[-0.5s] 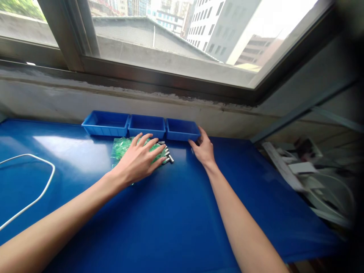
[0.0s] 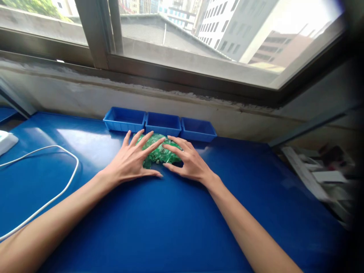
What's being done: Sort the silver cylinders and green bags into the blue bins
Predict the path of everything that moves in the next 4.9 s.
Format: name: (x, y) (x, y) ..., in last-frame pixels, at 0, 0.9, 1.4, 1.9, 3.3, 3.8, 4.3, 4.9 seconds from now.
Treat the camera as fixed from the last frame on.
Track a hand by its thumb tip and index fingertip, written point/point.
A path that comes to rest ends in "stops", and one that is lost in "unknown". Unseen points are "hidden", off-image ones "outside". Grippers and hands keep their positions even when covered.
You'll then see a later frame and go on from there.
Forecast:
left hand: (160, 173)/(164, 139) (154, 152)/(158, 147) (147, 140)/(148, 145) (126, 123)/(139, 137) (140, 133)/(146, 141) (150, 142)/(148, 151) stops
right hand: (168, 163)/(164, 146) (172, 147)/(168, 141) (172, 148)/(169, 142) (139, 173)/(135, 164) (147, 167)/(145, 163) (172, 150)/(171, 153) (173, 147)/(176, 155) (173, 147)/(176, 155)

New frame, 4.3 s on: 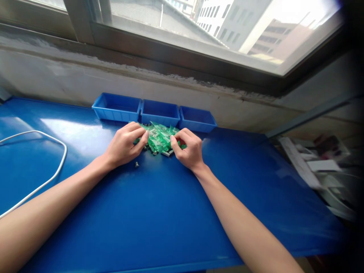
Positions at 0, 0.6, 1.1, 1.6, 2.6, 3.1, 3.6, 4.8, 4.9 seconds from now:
pile of green bags and silver cylinders: (160, 140) (159, 139) (158, 139) (156, 141) (151, 139) stops
small green bag: hidden hidden hidden (193, 139) (196, 129) (205, 110) (190, 117) stops
left hand: (149, 133)/(145, 143) (148, 132)/(145, 143) (164, 149)/(159, 151) (179, 151)/(180, 145) (179, 152)/(188, 139) (177, 148)/(179, 133) (176, 148)/(180, 134) (176, 147)/(181, 133) (176, 147)/(183, 131)
right hand: (172, 136)/(175, 145) (172, 137)/(175, 146) (176, 134)/(177, 144) (197, 138)/(197, 130) (193, 128)/(199, 125) (200, 113)/(208, 101) (190, 123)/(187, 119) (193, 130)/(192, 123) (193, 129)/(198, 119)

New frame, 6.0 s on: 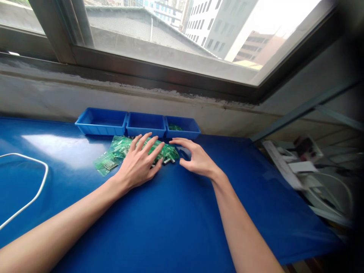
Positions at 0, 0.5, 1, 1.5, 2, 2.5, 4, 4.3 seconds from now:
small green bag: hidden (173, 147) (175, 138) (181, 129) (177, 127) stops
right hand: (182, 158)/(169, 143) (178, 147)/(171, 143) (179, 140)/(183, 134) (184, 131)/(188, 129) (173, 145)/(172, 136) (166, 150)/(159, 147) (182, 133)/(185, 133) (172, 141)/(173, 141)

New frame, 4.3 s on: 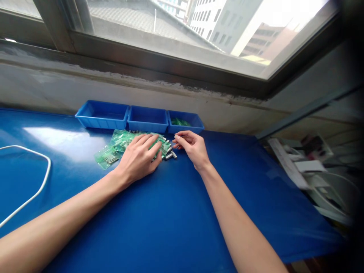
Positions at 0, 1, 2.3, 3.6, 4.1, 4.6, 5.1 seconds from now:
small green bag: hidden (155, 130) (177, 121) stops
thin metal screw: hidden hidden (208, 209) (208, 209) (191, 211) (176, 167) (177, 162)
left hand: (160, 150)/(161, 144) (150, 136)/(157, 132) (162, 149)/(163, 146) (161, 149)/(162, 147) (192, 214)/(190, 207) (174, 167)/(168, 172) (171, 157)/(169, 162)
right hand: (174, 135)/(175, 136) (170, 138)/(170, 137) (186, 124)/(186, 121) (183, 180)/(183, 175) (178, 155)/(181, 159) (178, 157)/(179, 158) (180, 166)/(181, 166)

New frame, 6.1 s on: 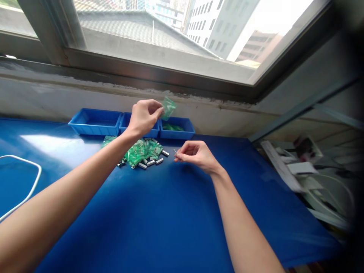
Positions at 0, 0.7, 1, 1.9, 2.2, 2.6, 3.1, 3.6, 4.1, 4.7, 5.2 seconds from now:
small green bag: (168, 108) (154, 142) (154, 144) (156, 144) (154, 145) (153, 147) (156, 149) (156, 146) (150, 154) stops
left hand: (166, 109)/(165, 109) (148, 148)/(147, 137) (148, 151)/(147, 135) (150, 158)/(146, 131) (151, 161)/(145, 129) (153, 164)/(148, 133) (154, 165)/(150, 134) (154, 164)/(147, 129) (151, 155)/(151, 148) (154, 159)/(146, 155) (153, 158)/(151, 155)
right hand: (175, 158)/(179, 156) (164, 149)/(164, 147) (164, 146)/(163, 151) (164, 148)/(164, 151) (161, 150)/(162, 153) (158, 154)/(158, 154) (155, 158)/(158, 156) (157, 155)/(160, 155) (154, 165)/(155, 160) (152, 165)/(153, 160) (150, 164)/(153, 162)

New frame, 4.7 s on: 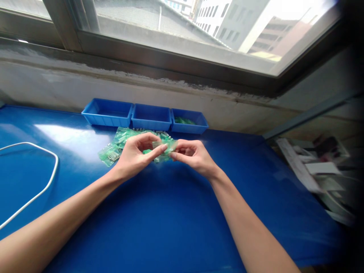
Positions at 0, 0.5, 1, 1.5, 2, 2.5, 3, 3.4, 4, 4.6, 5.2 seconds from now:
small green bag: (165, 149) (166, 149) (163, 148) (162, 142) (165, 140) (165, 144) (165, 144) (167, 142) (165, 143) (161, 137) (161, 139)
left hand: (173, 151)/(162, 148) (170, 151)/(167, 148) (169, 144)/(156, 146) (165, 141)/(160, 133) (170, 152)/(162, 133) (175, 156)/(165, 149) (173, 153)/(166, 151) (165, 140)/(170, 139) (169, 148)/(167, 135) (167, 149)/(162, 131) (167, 151)/(166, 133)
right hand: (169, 157)/(168, 153) (168, 157)/(169, 155) (169, 157)/(171, 156) (171, 153)/(172, 157) (177, 147)/(176, 153) (173, 148)/(174, 151) (173, 150)/(172, 145) (174, 147)/(175, 143) (178, 148)/(168, 144) (174, 141)/(176, 131) (169, 143)/(170, 141)

